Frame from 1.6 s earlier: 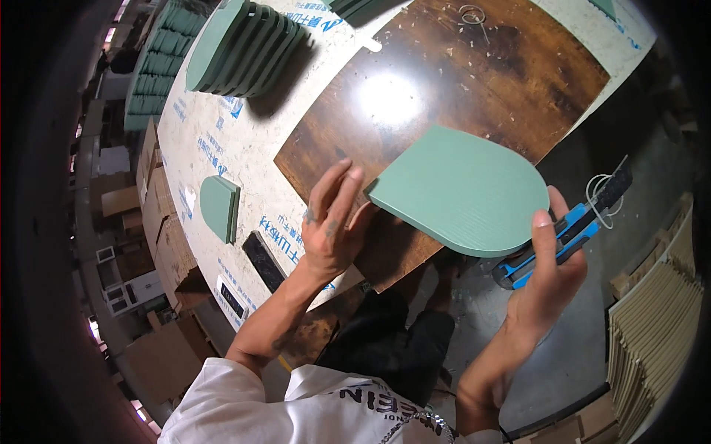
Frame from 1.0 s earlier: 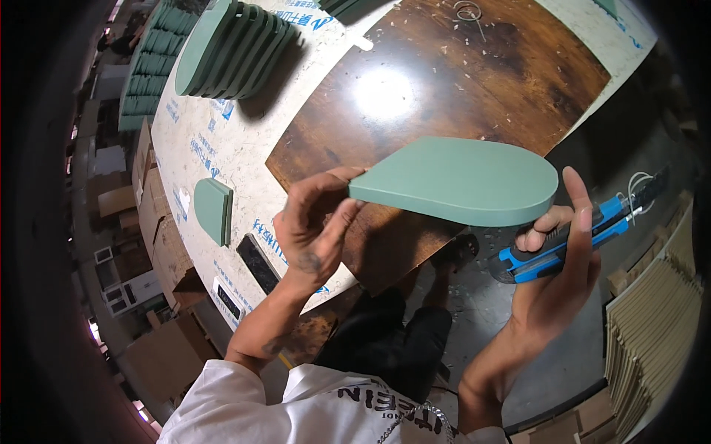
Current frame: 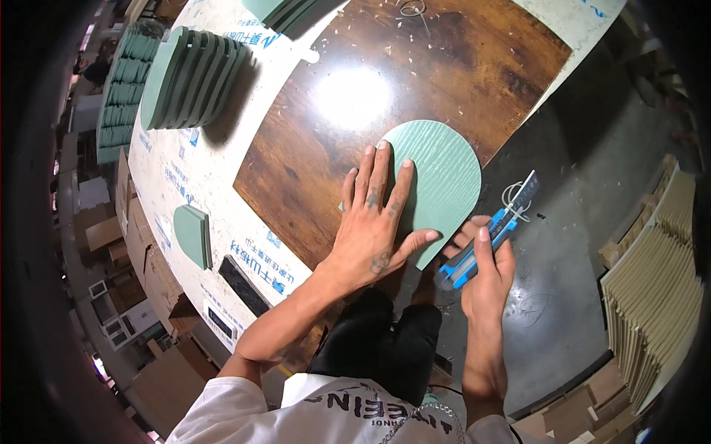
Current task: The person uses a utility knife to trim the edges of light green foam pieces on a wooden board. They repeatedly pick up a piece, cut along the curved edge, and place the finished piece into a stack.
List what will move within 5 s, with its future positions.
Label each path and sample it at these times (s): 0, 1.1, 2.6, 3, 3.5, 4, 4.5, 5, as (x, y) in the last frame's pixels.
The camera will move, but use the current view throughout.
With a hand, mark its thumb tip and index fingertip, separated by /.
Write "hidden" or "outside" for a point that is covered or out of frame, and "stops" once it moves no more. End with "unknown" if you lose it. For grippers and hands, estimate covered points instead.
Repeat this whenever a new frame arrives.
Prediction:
blue and black utility knife: (489, 235) (507, 261) (472, 236) (462, 189) (474, 235) stops
light green arch-shaped piece: (420, 189) (394, 163) (400, 163) stops
left hand: (433, 237)/(408, 161) (379, 153)/(365, 116) (382, 132)/(360, 103) stops
right hand: (483, 232)/(476, 221) (498, 274)/(502, 255) (468, 258)/(492, 228) (470, 216)/(481, 181) (467, 256)/(489, 227) (474, 258)/(491, 227) stops

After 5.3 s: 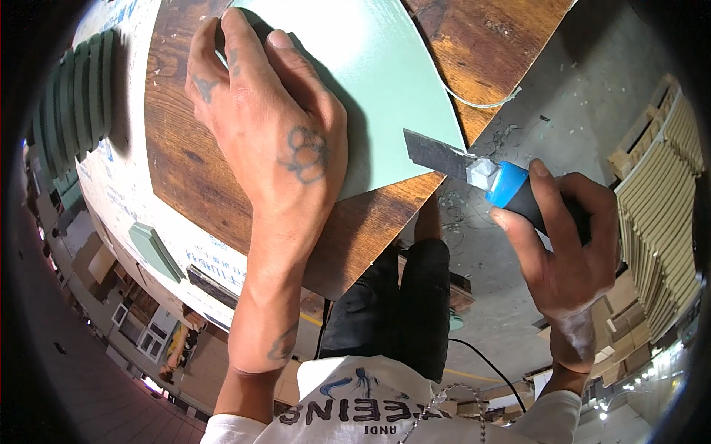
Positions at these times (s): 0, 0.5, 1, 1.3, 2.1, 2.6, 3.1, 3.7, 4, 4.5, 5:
blue and black utility knife: (503, 183) (492, 156) (492, 113) (473, 56) (465, 20) outside outside outside outside outside outside
light green arch-shaped piece: (359, 89) (350, 90) (334, 79) (285, 61) (168, 49) (156, 35) (151, 15) (91, 50) (119, 13) (158, 4) (74, 89)
left hand: (287, 36)/(251, 15) (289, 26)/(249, 12) (284, 46)/(247, 17) (303, 45)/(256, 7) (288, 8)/outside (289, 15)/outside outside outside outside outside/(189, 2) (229, 5)/(207, 10)
right hand: (505, 215)/(531, 169) (498, 191)/(521, 141) (498, 151)/(515, 94) (491, 96)/(500, 36) (477, 57)/(495, 1) outside (494, 23)/outside outside outside outside unknown

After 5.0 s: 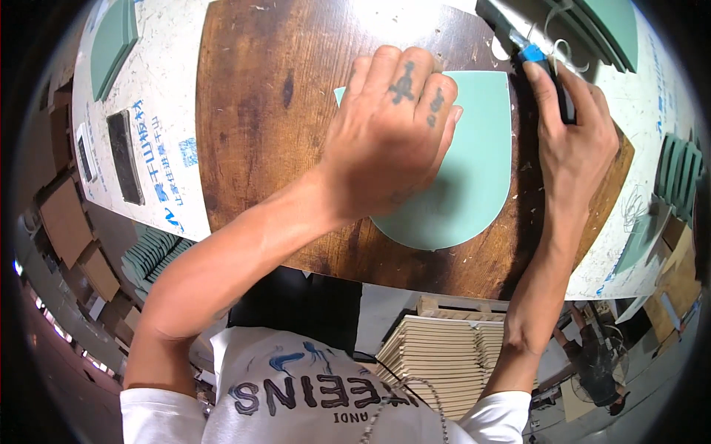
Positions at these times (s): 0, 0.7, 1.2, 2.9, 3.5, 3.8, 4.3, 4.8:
blue and black utility knife: (532, 55) (399, 297) (430, 295) (602, 37) (556, 92) (485, 191) (512, 101) (380, 316)
light green arch-shaped piece: (435, 155) (420, 211) (371, 315) hidden hidden hidden hidden hidden
left hand: (441, 106)/(441, 90) (432, 170)/(441, 111) (374, 231)/(383, 173) unknown
right hand: (526, 80)/(552, 70) (406, 281)/(409, 263) (425, 276)/(424, 278) (594, 24)/(599, 28) (556, 93)/(576, 93) (476, 213)/(496, 205) (493, 117)/(530, 107) (370, 312)/(374, 313)

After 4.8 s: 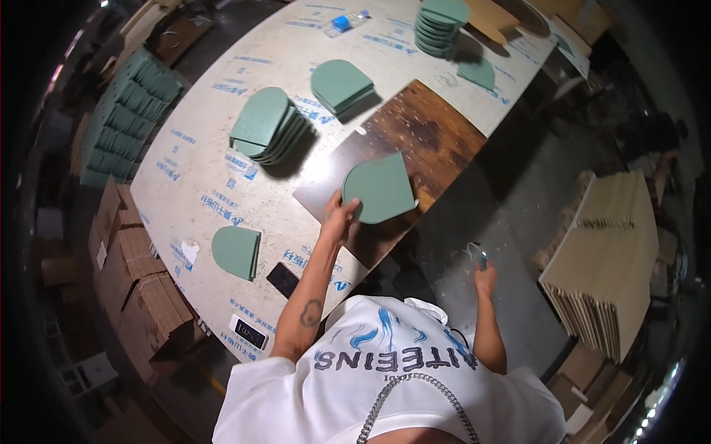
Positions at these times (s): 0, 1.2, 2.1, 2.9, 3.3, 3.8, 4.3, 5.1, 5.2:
blue and black utility knife: (482, 260) (423, 249) (416, 252) (430, 232) (426, 237) (429, 243) (427, 250) (416, 262) (424, 261)
light green arch-shaped piece: (379, 189) (386, 212) (385, 215) (388, 231) (379, 194) (392, 217) stops
left hand: (356, 200)/(355, 192) (400, 200)/(388, 183) (399, 201)/(387, 185) (383, 217)/(367, 213) (377, 218)/(386, 202) (391, 204)/(379, 186) stops
right hand: (476, 265)/(479, 264) (423, 252)/(426, 242) (410, 260)/(419, 262) (417, 229)/(420, 224) (423, 227)/(421, 232) (424, 249)/(430, 251) (424, 256)/(433, 258) (412, 265)/(420, 265) (413, 256)/(417, 255)

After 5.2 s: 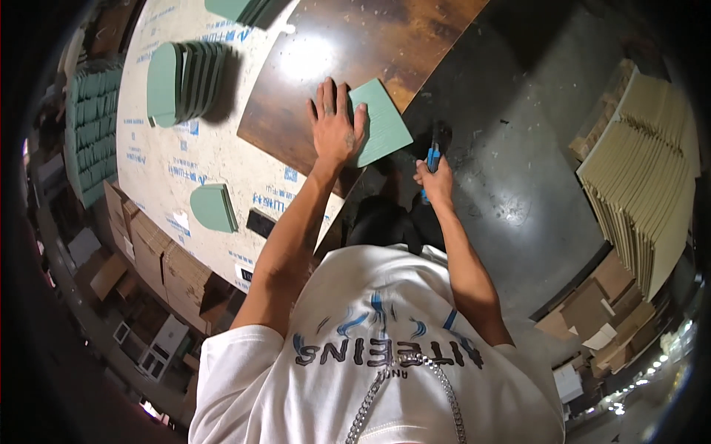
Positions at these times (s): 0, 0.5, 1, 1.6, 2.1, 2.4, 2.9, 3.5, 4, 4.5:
blue and black utility knife: (431, 164) (437, 144) (437, 342) (382, 409) (371, 401) (355, 401) (371, 404) (362, 401) (365, 387) (360, 379)
light green arch-shaped piece: (373, 124) (369, 154) (328, 307) (318, 354) (314, 340) (310, 344) (315, 340) (316, 338) (317, 334) (318, 329)
left hand: (361, 107)/(342, 84) (352, 129)/(342, 116) (268, 253)/(293, 205) (275, 291)/(298, 261) (277, 282)/(311, 237) (276, 289)/(314, 247) (285, 280)/(333, 247) (288, 273)/(337, 245) (288, 272)/(337, 244) (293, 266)/(341, 239)
right hand: (416, 160)/(423, 157) (408, 148)/(413, 151) (369, 358)/(364, 332) (337, 416)/(336, 397) (326, 397)/(313, 380) (311, 399)/(306, 379) (306, 385)/(303, 377) (306, 384)/(298, 376) (307, 376)/(314, 365) (310, 376)/(328, 362)

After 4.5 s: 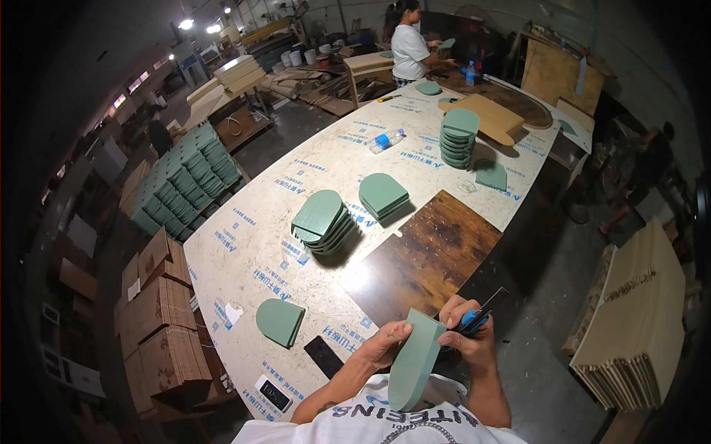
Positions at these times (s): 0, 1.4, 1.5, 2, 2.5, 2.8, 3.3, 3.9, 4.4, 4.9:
blue and black utility knife: (472, 319) (485, 308) (497, 319) (496, 362) (493, 348) (467, 314) (468, 296) (465, 306) (453, 313) (449, 312)
light green arch-shaped piece: (414, 360) (414, 317) (404, 287) (395, 313) (399, 291) (409, 281) (414, 286) (428, 275) stops
left hand: (407, 323)/(426, 329) (394, 294)/(400, 294) (395, 280)/(394, 277) (410, 294)/(411, 288) (402, 282)/(385, 269) (412, 274)/(395, 262) (411, 276)/(395, 262) (431, 265)/(421, 248) stops
right hand: (433, 345)/(451, 326) (468, 302)/(471, 308) (487, 307)/(488, 316) (497, 343)/(495, 348) (499, 334)/(491, 338) (469, 321)/(470, 315) (454, 298)/(457, 304) (457, 312)/(465, 301) (449, 322)/(457, 310) (448, 324)/(454, 310)

